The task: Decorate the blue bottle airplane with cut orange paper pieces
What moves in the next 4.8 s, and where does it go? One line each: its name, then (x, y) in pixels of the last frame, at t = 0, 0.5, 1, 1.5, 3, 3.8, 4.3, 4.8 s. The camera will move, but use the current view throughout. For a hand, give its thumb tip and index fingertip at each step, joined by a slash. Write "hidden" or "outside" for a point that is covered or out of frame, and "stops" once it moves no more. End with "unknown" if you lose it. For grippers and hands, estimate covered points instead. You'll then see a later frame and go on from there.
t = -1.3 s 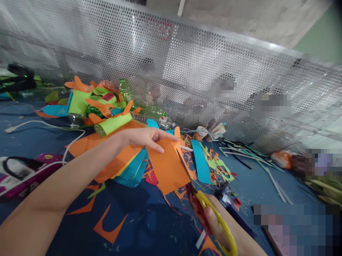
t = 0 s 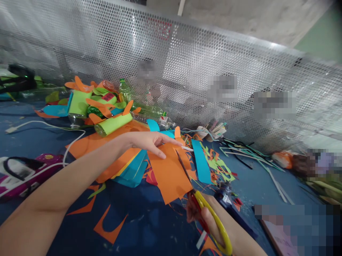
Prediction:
rectangular orange paper sheet: (170, 174) (172, 179) (172, 180) (171, 180) (172, 184) (171, 185) (174, 190) (172, 190)
left hand: (166, 160)/(185, 147) (167, 164)/(188, 151) (167, 165)/(189, 152) (167, 164)/(189, 151) (168, 169)/(188, 154) (168, 173)/(188, 157) stops
right hand: (198, 208)/(191, 216) (201, 210)/(193, 218) (199, 205)/(196, 217) (199, 207)/(201, 217) (194, 208)/(194, 213) (198, 210)/(197, 215) (199, 207)/(195, 214) (196, 207)/(193, 214)

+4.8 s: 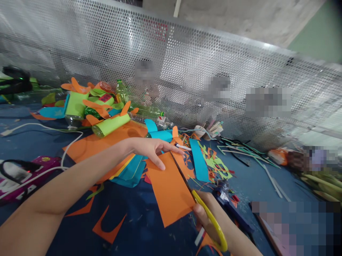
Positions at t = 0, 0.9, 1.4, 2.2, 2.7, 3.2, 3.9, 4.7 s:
scissors with yellow and red handles: (194, 196) (192, 195) (190, 192) (193, 168) (195, 186) stops
rectangular orange paper sheet: (170, 188) (169, 183) (169, 184) (147, 192) stops
narrow orange paper strip: hidden hidden hidden (164, 177) (186, 163) (186, 163) (184, 165) (219, 160)
blue bottle airplane: (162, 135) (162, 135) (162, 135) (162, 135) (162, 135) (162, 135) (164, 138) (179, 147)
left hand: (165, 172)/(186, 156) (166, 172)/(186, 156) (166, 167)/(182, 153) (159, 167)/(163, 165) (181, 152)/(182, 139) (180, 155)/(179, 150) (161, 130)/(156, 129) (168, 144)/(167, 139)
right hand: (193, 204)/(191, 211) (196, 205)/(196, 213) (190, 205)/(199, 214) (194, 180)/(198, 176) (202, 174)/(190, 167) (195, 173)/(191, 176) (199, 173)/(196, 172) (227, 170)/(226, 168)

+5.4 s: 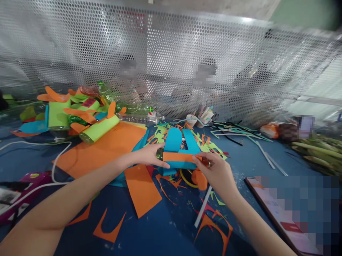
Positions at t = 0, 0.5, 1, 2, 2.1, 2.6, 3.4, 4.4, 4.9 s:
scissors with yellow and red handles: (187, 176) (187, 176) (187, 176) (190, 171) (196, 175) (196, 171) (193, 174) (193, 175) (180, 183)
narrow orange paper strip: (179, 158) (184, 146) (172, 164) (162, 152) (162, 152) (164, 149) (165, 157) (164, 151) (175, 152)
blue bottle airplane: (179, 156) (179, 158) (167, 140) stops
left hand: (168, 168)/(167, 145) (167, 155)/(167, 143) (156, 135)/(150, 124) (166, 148)/(166, 151) (167, 147)/(166, 150) (171, 141)/(172, 146) (175, 151)/(176, 156) (168, 148)/(171, 149) (165, 145)/(166, 152)
right hand: (194, 157)/(195, 159) (202, 153)/(200, 153) (188, 164)/(186, 166) (193, 173)/(198, 177) (196, 176)/(200, 180) (192, 180)/(187, 171) (188, 176)/(188, 180) (187, 174)/(198, 180) (186, 185)/(185, 181)

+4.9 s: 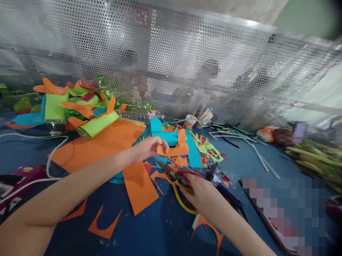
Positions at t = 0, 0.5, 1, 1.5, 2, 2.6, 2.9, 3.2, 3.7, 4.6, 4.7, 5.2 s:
scissors with yellow and red handles: (178, 181) (184, 187) stops
narrow orange paper strip: (174, 151) (187, 173) (191, 164) (191, 164) (184, 163) (185, 163) (182, 162) (186, 163) stops
dark blue hot glue gun: (218, 181) (221, 181) (230, 161) (228, 149) (203, 159) (206, 162) (201, 161) (211, 162) (219, 164) (215, 161) (214, 161) (216, 168)
left hand: (165, 143)/(165, 151) (178, 171)/(182, 170) (190, 166)/(190, 168) (188, 184)/(188, 172) (188, 189)/(184, 172) (189, 192)/(185, 173) (189, 192)/(185, 172) (189, 192)/(184, 173) (189, 192)/(185, 172) (170, 139)/(164, 148) (160, 133)/(154, 139) (184, 166)/(181, 162)
right hand: (183, 184)/(182, 180) (225, 193)/(222, 180) (228, 171)/(232, 165) (221, 152)/(219, 159) (198, 167)/(205, 180) (200, 170)/(207, 181) (195, 170)/(202, 181) (202, 170)/(212, 181) (210, 170)/(223, 183) (212, 166)/(217, 164) (213, 168)/(216, 164) (216, 175)/(217, 167)

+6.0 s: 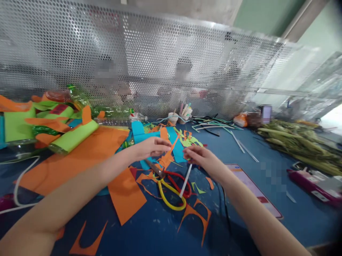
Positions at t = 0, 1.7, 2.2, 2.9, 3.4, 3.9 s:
narrow orange paper strip: (171, 151) (146, 131) (147, 137) stops
blue bottle airplane: (148, 137) (148, 140) (148, 143) stops
left hand: (171, 150)/(171, 150) (128, 129)/(135, 135) (129, 132)/(136, 136) (131, 133)/(137, 139) (136, 137)/(137, 141) (136, 137)/(136, 141)
right hand: (186, 149)/(184, 152) (154, 128)/(154, 131) (155, 133)/(155, 136) (156, 134)/(156, 137) (156, 134)/(156, 138) (156, 136)/(157, 140)

